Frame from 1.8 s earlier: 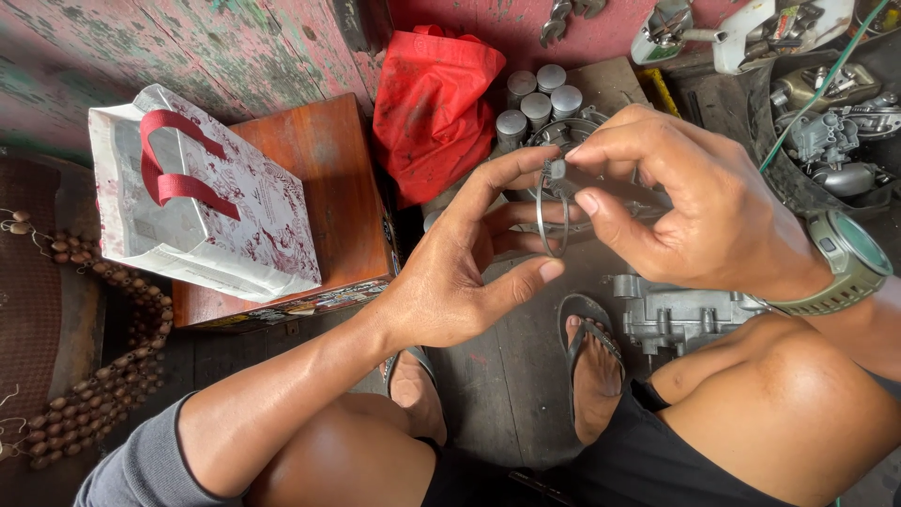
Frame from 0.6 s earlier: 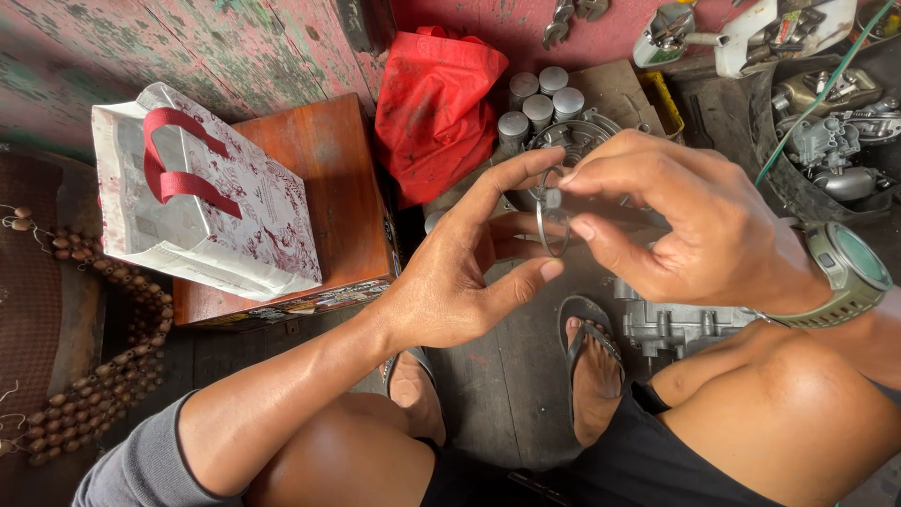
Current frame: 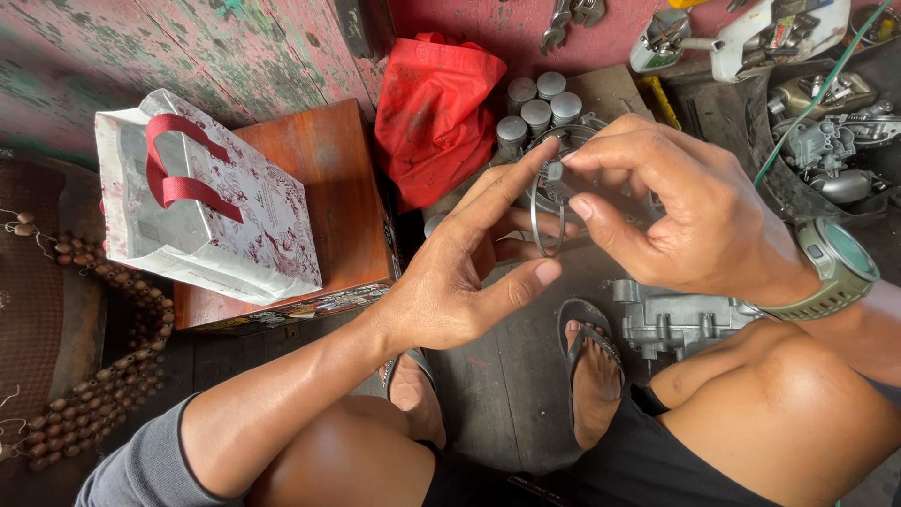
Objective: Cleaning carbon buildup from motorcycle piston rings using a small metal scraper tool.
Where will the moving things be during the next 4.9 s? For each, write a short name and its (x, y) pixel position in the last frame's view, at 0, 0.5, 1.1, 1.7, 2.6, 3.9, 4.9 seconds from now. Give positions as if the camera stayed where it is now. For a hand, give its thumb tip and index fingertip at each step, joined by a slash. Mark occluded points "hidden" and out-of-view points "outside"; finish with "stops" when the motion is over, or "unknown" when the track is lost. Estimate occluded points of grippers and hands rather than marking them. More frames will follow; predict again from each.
small gray metal scraper: (556, 172) (559, 173) (566, 169) (570, 182) (569, 184) (565, 213) (565, 181)
left hand: (558, 269)/(550, 144) (552, 259)/(555, 149) (559, 270)/(554, 156) (561, 271)/(555, 160) stops
right hand: (580, 196)/(573, 161) (579, 197)/(574, 163) (587, 198)/(581, 162) (582, 196)/(584, 168) (573, 208)/(580, 173) (568, 221)/(569, 195) (570, 214)/(577, 175)

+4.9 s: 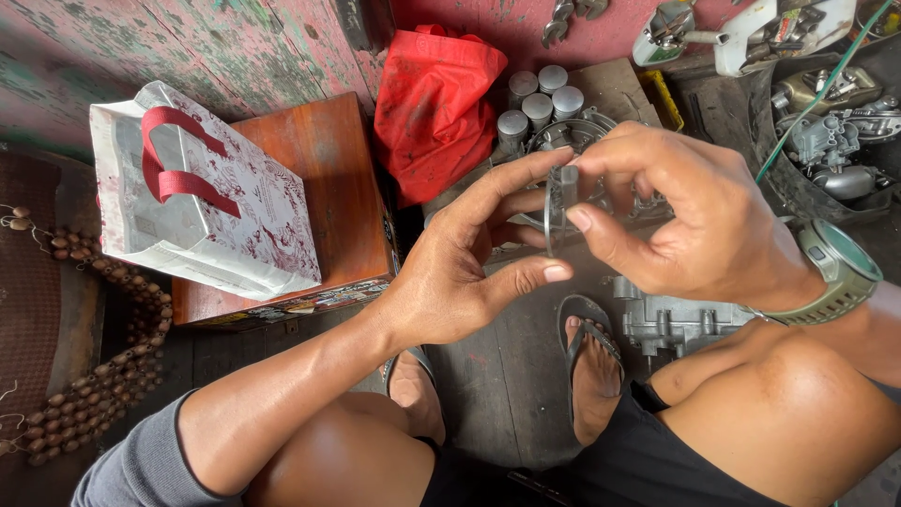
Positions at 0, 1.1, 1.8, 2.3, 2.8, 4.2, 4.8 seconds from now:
small gray metal scraper: (569, 176) (557, 210) (553, 202) (554, 198) (556, 171) (543, 209) (554, 172)
left hand: (566, 270)/(562, 157) (562, 266)/(559, 149) (558, 263)/(556, 148) (557, 260)/(550, 143) (554, 265)/(552, 149) (548, 249)/(554, 146) (549, 248)/(549, 144)
right hand: (574, 209)/(581, 170) (570, 226)/(564, 192) (568, 216)/(560, 180) (574, 220)/(569, 181) (578, 202)/(578, 159) (575, 216)/(553, 183) (589, 193)/(582, 158)

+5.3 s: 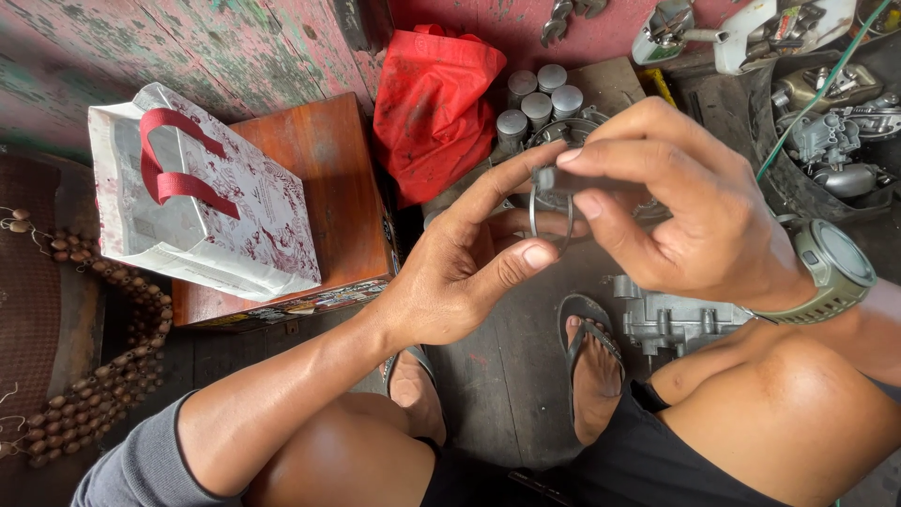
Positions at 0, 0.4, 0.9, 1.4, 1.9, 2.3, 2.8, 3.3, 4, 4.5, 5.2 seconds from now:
small gray metal scraper: (549, 179) (548, 182) (539, 220) (549, 182) (544, 219) (542, 216) (550, 188) (551, 176) (551, 178) (545, 219) (547, 208)
right hand: (586, 190)/(575, 158) (586, 189)/(572, 161) (579, 228)/(558, 193) (587, 181)/(568, 158) (573, 226)/(558, 189) (573, 226)/(558, 189) (576, 206)/(567, 172) (576, 198)/(572, 161) (578, 203)/(573, 163) (569, 234)/(556, 191) (570, 224)/(557, 186)

